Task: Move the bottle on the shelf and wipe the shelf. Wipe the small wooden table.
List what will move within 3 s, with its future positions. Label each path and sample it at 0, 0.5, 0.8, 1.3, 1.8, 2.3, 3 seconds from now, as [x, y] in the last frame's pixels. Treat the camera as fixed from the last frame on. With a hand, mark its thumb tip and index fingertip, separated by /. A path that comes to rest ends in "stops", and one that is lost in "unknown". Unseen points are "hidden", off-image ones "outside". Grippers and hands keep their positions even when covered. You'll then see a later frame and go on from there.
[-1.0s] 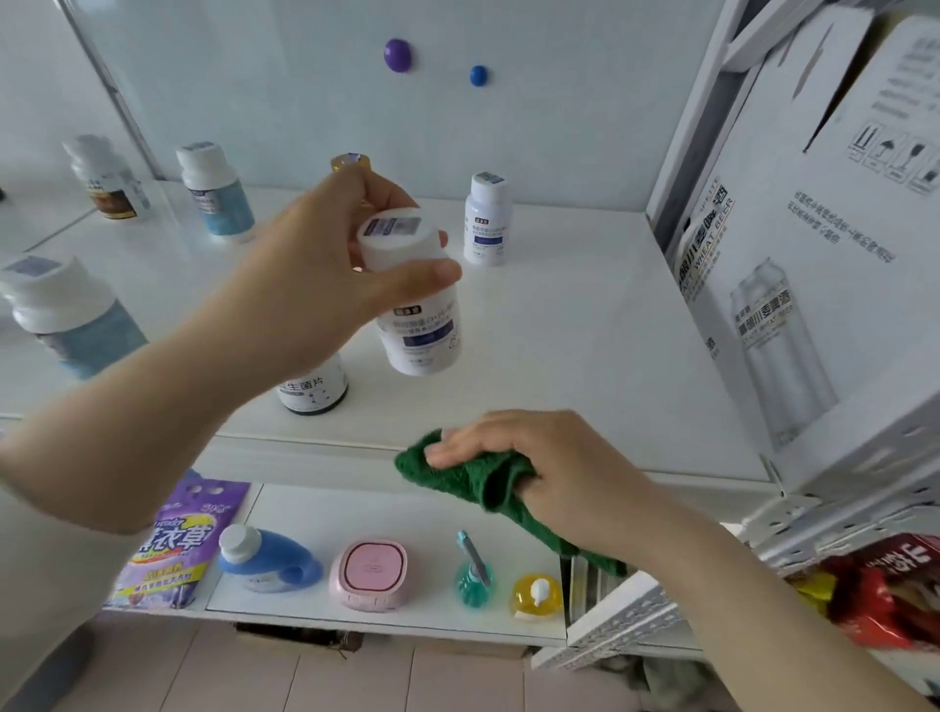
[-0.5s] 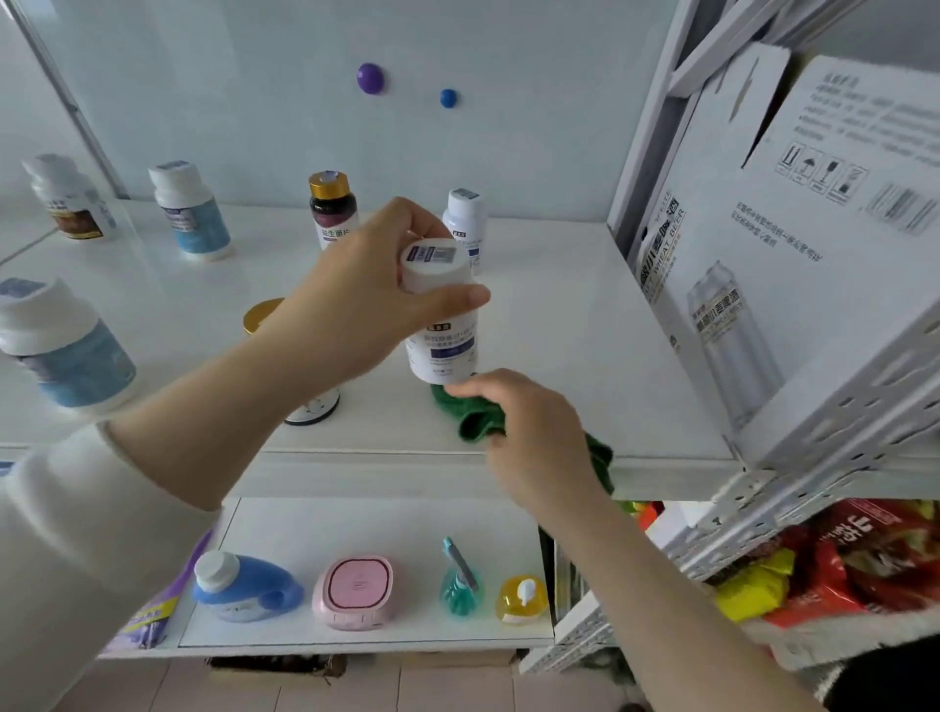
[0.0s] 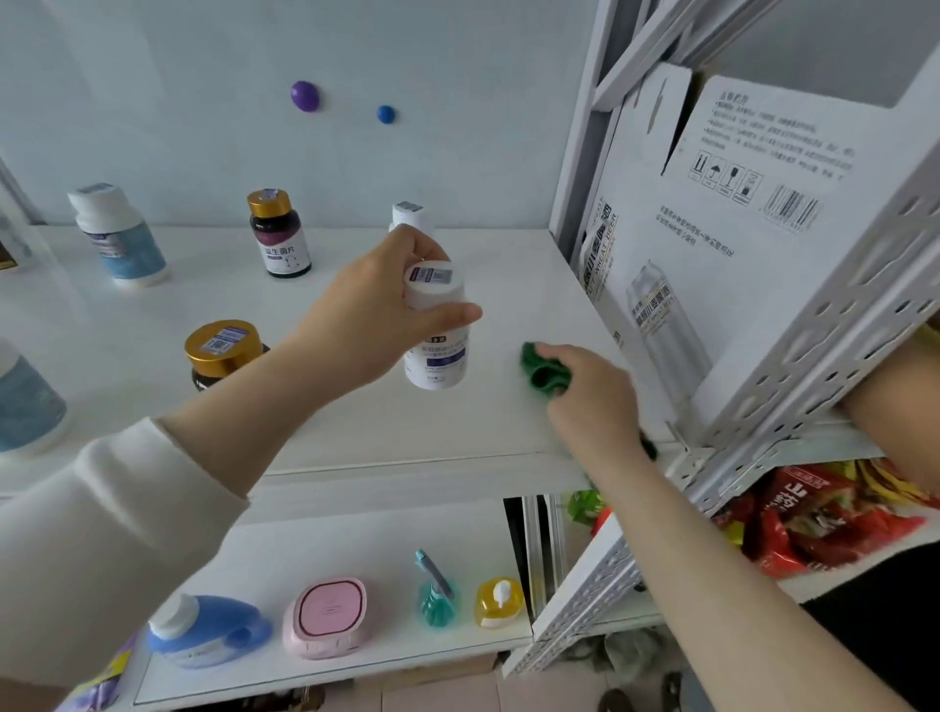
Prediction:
small white bottle with blue stripe: [435, 327] [435, 358] [427, 367] [427, 367] hidden hidden hidden
green cloth: [555, 382] [529, 588] [502, 685] outside outside hidden outside
left hand: [482, 308]/[445, 272] [474, 340]/[442, 292] [484, 598]/[478, 521] outside unknown
right hand: [573, 389]/[542, 334] [512, 506]/[492, 454] [518, 589]/[468, 540] outside outside unknown

